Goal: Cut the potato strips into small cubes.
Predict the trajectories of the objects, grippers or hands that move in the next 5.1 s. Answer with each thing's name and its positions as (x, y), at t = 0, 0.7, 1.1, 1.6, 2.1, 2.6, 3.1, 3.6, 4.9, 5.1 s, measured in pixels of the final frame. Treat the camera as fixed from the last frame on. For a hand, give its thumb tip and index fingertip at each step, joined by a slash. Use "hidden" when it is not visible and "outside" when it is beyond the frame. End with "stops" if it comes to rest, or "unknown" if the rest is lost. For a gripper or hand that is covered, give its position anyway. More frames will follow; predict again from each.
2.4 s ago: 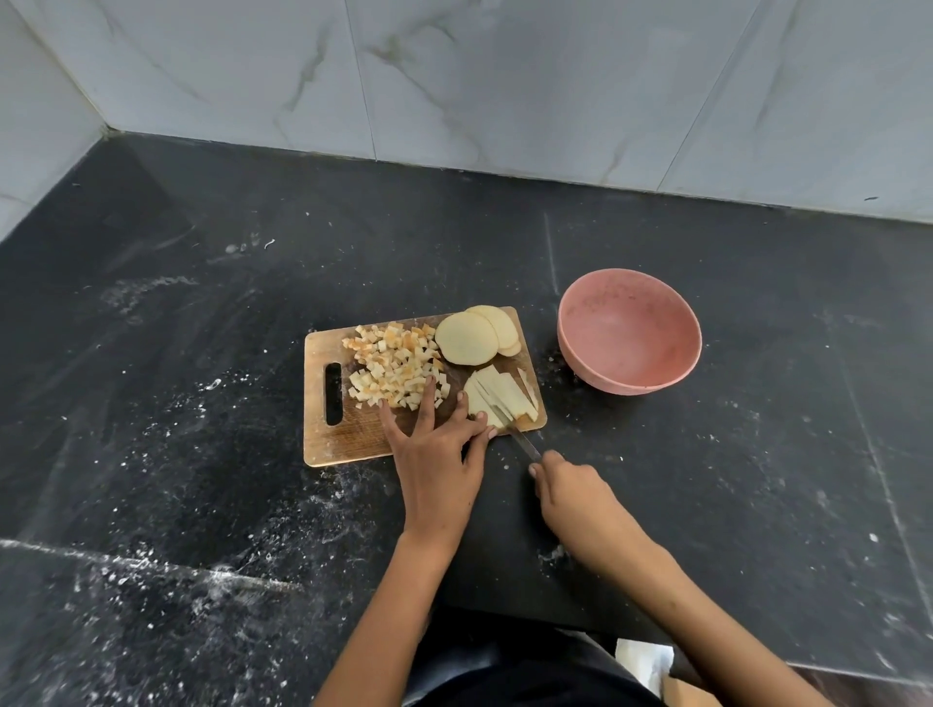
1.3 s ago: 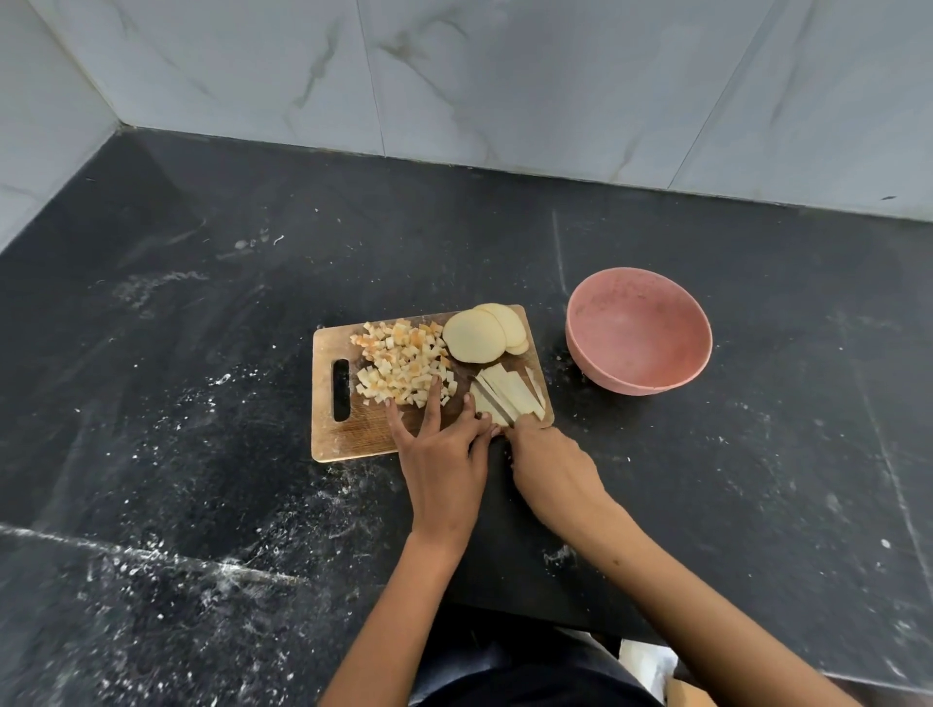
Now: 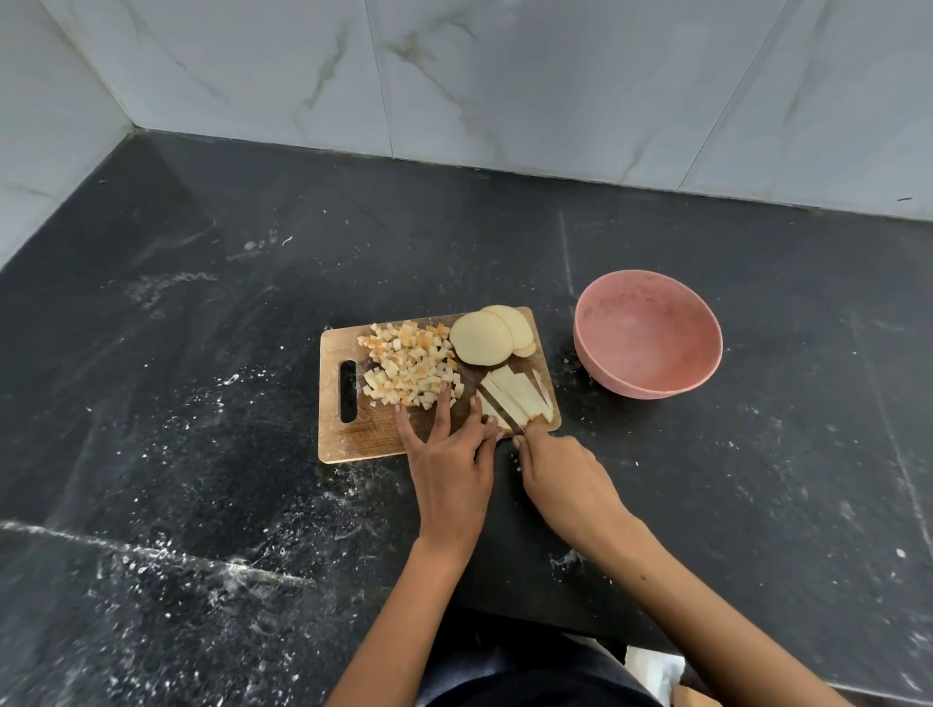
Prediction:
small knife with yellow handle: (515, 427) (528, 444) (555, 474) (516, 429) (549, 468) (604, 433) (602, 443) (594, 440) (554, 378) (564, 386)
bunch of potato strips: (512, 398) (512, 398) (513, 400) (514, 398) (514, 398) (518, 407) (522, 406) (527, 409) (520, 404) (521, 401)
left hand: (498, 426)/(491, 417) (493, 429)/(489, 414) (492, 427)/(486, 413) (492, 430)/(487, 415) (493, 427)/(488, 417) (499, 419)/(543, 380) (513, 417)/(561, 385) (522, 419)/(558, 381) (511, 413)/(531, 377) (515, 416)/(529, 364)
right hand: (517, 433)/(528, 448) (531, 457)/(541, 485) (554, 485)/(575, 507) (515, 433)/(526, 446) (550, 484)/(567, 501) (602, 443)/(603, 479) (597, 450)/(599, 482) (588, 443)/(589, 476) (545, 396)/(532, 386) (530, 426)/(552, 410)

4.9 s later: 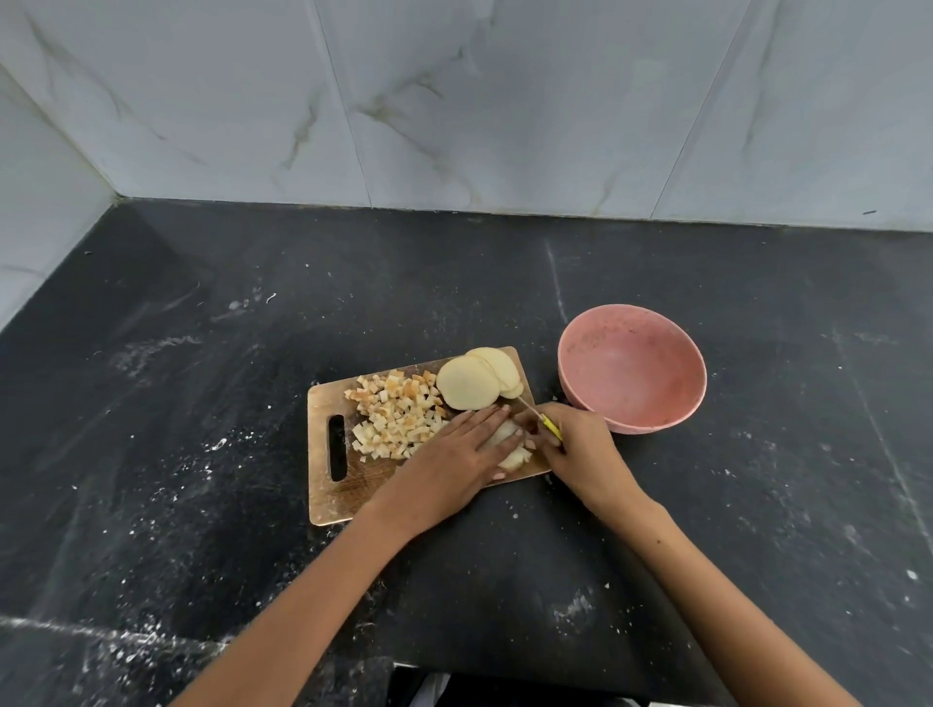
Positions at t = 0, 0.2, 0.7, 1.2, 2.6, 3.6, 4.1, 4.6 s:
small knife with yellow handle: (542, 418) (553, 426) (553, 410) (556, 431) (557, 426) (540, 453) (546, 460) (536, 464)
left hand: (502, 459)/(520, 419) (506, 461)/(517, 406) (512, 486)/(500, 433) (488, 455)/(489, 446) (514, 478)/(506, 413) (517, 458)/(510, 433) (514, 468)/(512, 417) (514, 460)/(510, 428)
right hand: (535, 438)/(521, 429) (523, 470)/(543, 452) (540, 446)/(532, 432) (522, 458)/(529, 445) (529, 441)/(552, 446) (545, 490)/(544, 476) (543, 468)/(546, 487) (542, 498)/(545, 484)

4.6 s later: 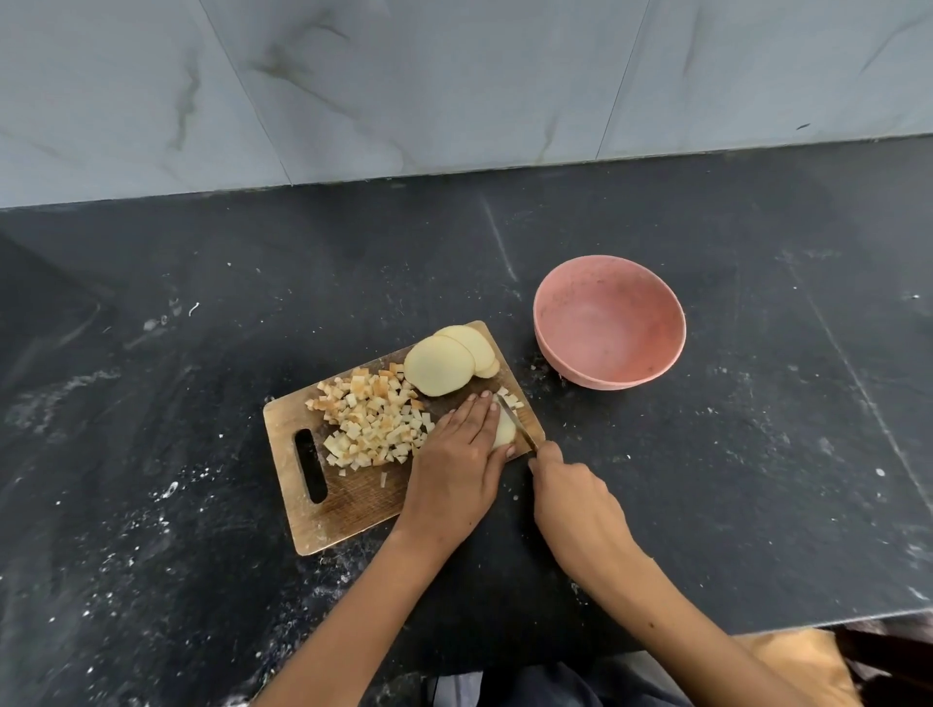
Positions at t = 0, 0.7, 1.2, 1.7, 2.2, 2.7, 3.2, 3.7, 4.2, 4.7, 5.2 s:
small knife with yellow handle: (528, 440) (531, 440) (522, 436) (539, 471) (537, 459) (519, 437) (536, 466) (538, 453) (510, 433) (541, 487) (554, 494)
left hand: (506, 442)/(493, 407) (505, 443)/(493, 406) (503, 449)/(468, 384) (503, 444)/(459, 376) (487, 424)/(470, 371) (498, 448)/(472, 410) (496, 446)/(475, 410) (494, 449)/(477, 410) (492, 447)/(477, 411) stops
right hand: (540, 474)/(539, 458) (530, 452)/(539, 464) (523, 448)/(527, 451) (543, 493)/(554, 506) (534, 469)/(539, 499) (516, 448)/(519, 449) (535, 483)/(547, 503) (533, 467)/(540, 486) (521, 464)/(526, 432) (545, 512)/(551, 517) (561, 517)/(569, 530)

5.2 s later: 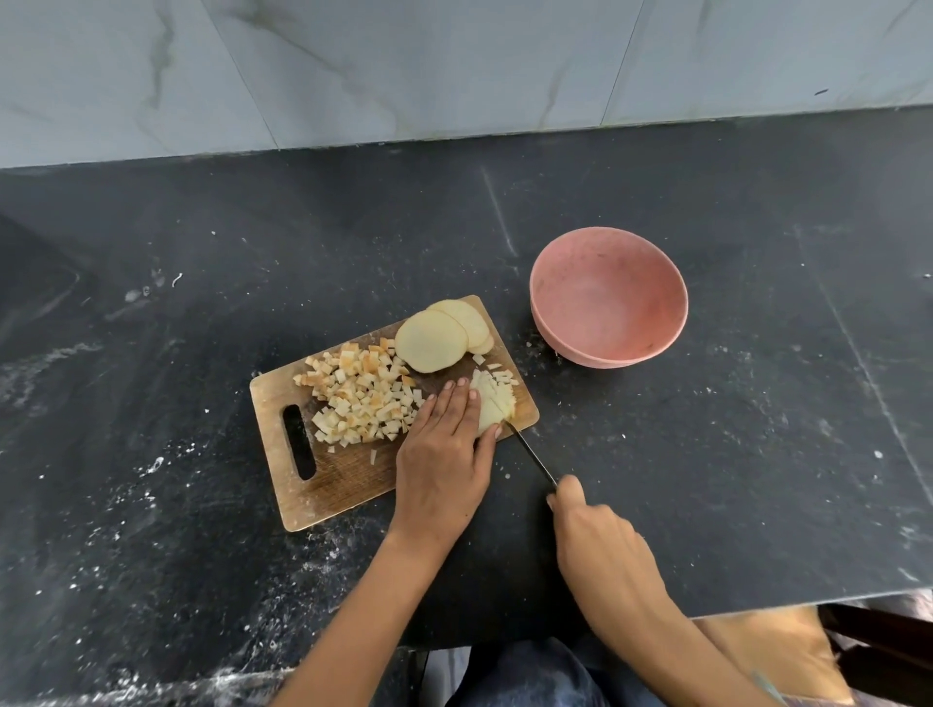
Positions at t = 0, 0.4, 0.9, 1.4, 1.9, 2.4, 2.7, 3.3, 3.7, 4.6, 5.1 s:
small knife with yellow handle: (547, 474) (520, 418) (521, 420) (515, 426) (517, 423) (504, 418) (501, 417) (505, 422) (537, 461) (499, 416) (492, 411)
left hand: (490, 425)/(468, 395) (487, 425)/(470, 392) (486, 428)/(471, 393) (486, 427)/(472, 394) (483, 431)/(463, 392) (482, 430)/(467, 393) (481, 429)/(462, 399) (480, 429)/(461, 402) (481, 429)/(465, 402) (456, 402)/(454, 385) (477, 437)/(445, 401)
right hand: (554, 497)/(561, 510) (519, 428)/(531, 434) (520, 434)/(530, 440) (518, 451)/(525, 448) (518, 442)/(525, 440) (508, 433)/(516, 427) (510, 437)/(513, 427) (522, 460)/(519, 432) (536, 481)/(553, 502) (495, 423)/(506, 442) (507, 430)/(502, 430)

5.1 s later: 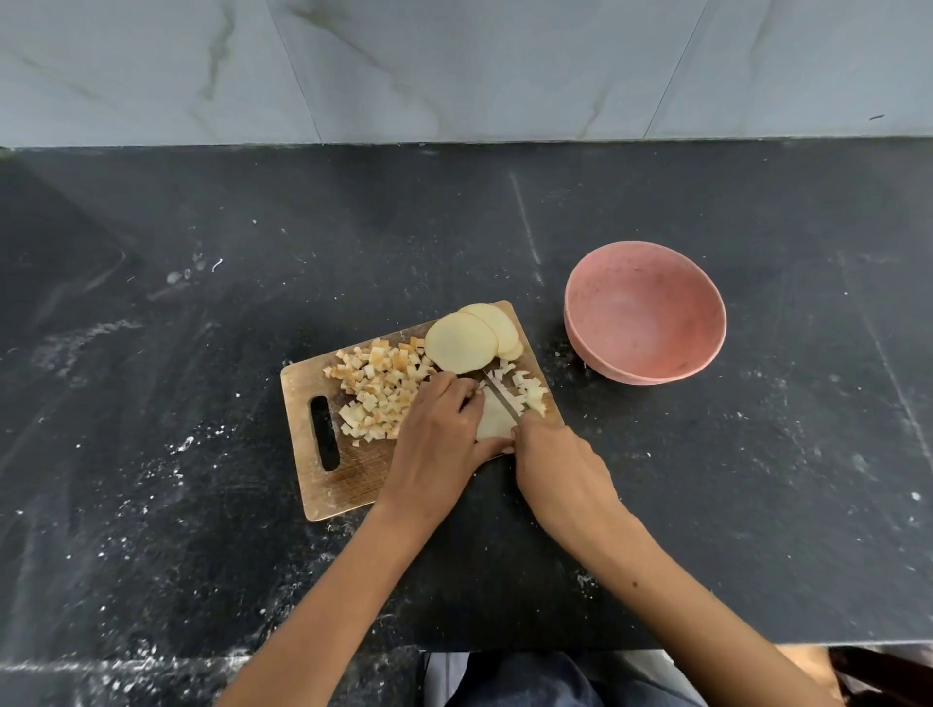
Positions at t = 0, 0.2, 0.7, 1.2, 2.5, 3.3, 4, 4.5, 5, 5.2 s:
small knife with yellow handle: (518, 418) (518, 419) (549, 478) (521, 430) (552, 485) (507, 435) (538, 488) (517, 453) (501, 443) (521, 473)
left hand: (500, 443)/(470, 404) (496, 449)/(470, 401) (504, 443)/(474, 400) (499, 444)/(473, 401) (489, 442)/(476, 413) (481, 441)/(482, 423) (481, 432)/(482, 421) (469, 431)/(468, 411) (480, 427)/(479, 438) (481, 426)/(479, 440)
right hand: (532, 439)/(526, 438) (531, 448)/(524, 438) (562, 508)/(567, 514) (527, 450)/(534, 446) (551, 501)/(567, 526) (514, 453)/(516, 454) (553, 518)/(554, 526) (511, 463)/(522, 484) (507, 471)/(507, 468) (532, 501)/(536, 505)

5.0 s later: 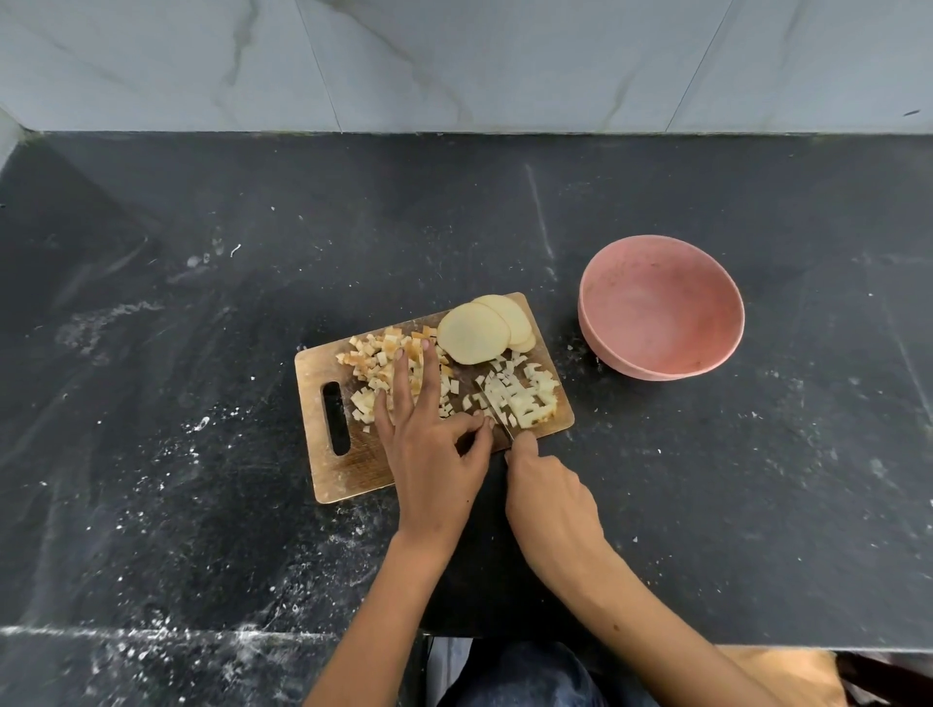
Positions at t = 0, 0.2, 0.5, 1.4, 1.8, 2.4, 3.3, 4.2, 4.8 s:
small knife with yellow handle: (510, 434) (530, 464) (526, 452) (532, 368) (527, 354) (519, 352) (492, 321) (477, 367) (561, 346)
bunch of potato strips: (516, 394) (515, 393) (516, 394) (497, 399) (469, 401) (469, 398) (431, 394) (447, 387) hidden
left hand: (490, 418)/(489, 428) (491, 417)/(488, 430) (488, 418)/(483, 431) (470, 448)/(433, 396) (477, 441)/(452, 410) (463, 437)/(456, 416) (402, 397)/(400, 372) (440, 411)/(434, 387) (496, 357)/(475, 336)
right hand: (516, 462)/(516, 459) (540, 492)/(544, 496) (524, 465)/(536, 481) (523, 418)/(529, 391) (510, 399)/(513, 379) (505, 393)/(507, 374) (474, 355)/(483, 352) (473, 408)/(471, 381) (543, 374)/(546, 373)

